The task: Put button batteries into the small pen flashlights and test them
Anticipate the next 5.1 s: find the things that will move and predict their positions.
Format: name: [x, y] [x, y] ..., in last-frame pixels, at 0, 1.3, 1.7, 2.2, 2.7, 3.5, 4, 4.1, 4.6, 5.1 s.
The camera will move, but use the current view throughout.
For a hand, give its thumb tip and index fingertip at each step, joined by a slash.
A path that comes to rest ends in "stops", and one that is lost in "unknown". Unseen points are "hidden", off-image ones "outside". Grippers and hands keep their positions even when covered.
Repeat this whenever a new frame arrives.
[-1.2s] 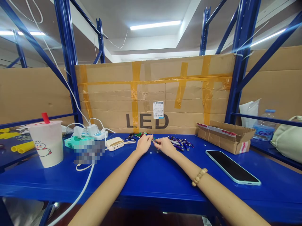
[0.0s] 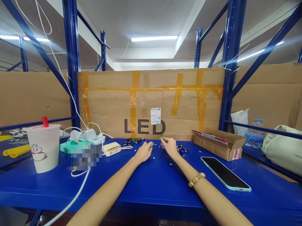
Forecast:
green pen flashlight: [162, 137] [154, 144] [153, 145] [152, 147] [155, 152] [157, 154] hidden hidden hidden hidden
small dark pen flashlight: hidden hidden hidden hidden hidden hidden hidden hidden [133, 142] [149, 147]
left hand: [152, 147]/[154, 146] [155, 145]/[154, 146] [155, 145]/[155, 147] [155, 147]/[154, 149] [149, 151]/[155, 152] [150, 151]/[157, 151] [135, 145]/[132, 143] [135, 146]/[132, 145] [135, 147]/[136, 147] [149, 149]/[153, 148]
right hand: [161, 138]/[159, 143] [154, 139]/[154, 143] [154, 140]/[155, 143] [169, 135]/[169, 138] [157, 145]/[158, 147] [160, 145]/[160, 147] [160, 151]/[159, 151] [163, 150]/[161, 151] [160, 148]/[159, 149] [158, 148]/[157, 147]

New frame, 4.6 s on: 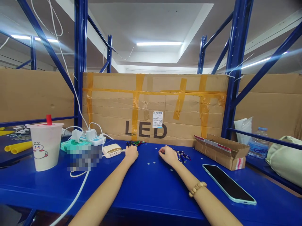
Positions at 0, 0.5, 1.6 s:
small dark pen flashlight: [134, 144] [149, 151] [155, 148]
left hand: [136, 150]/[136, 150] [149, 153]/[154, 152] [152, 146]/[155, 147]
right hand: [160, 152]/[159, 153] [159, 152]/[157, 152] [157, 143]/[154, 148]

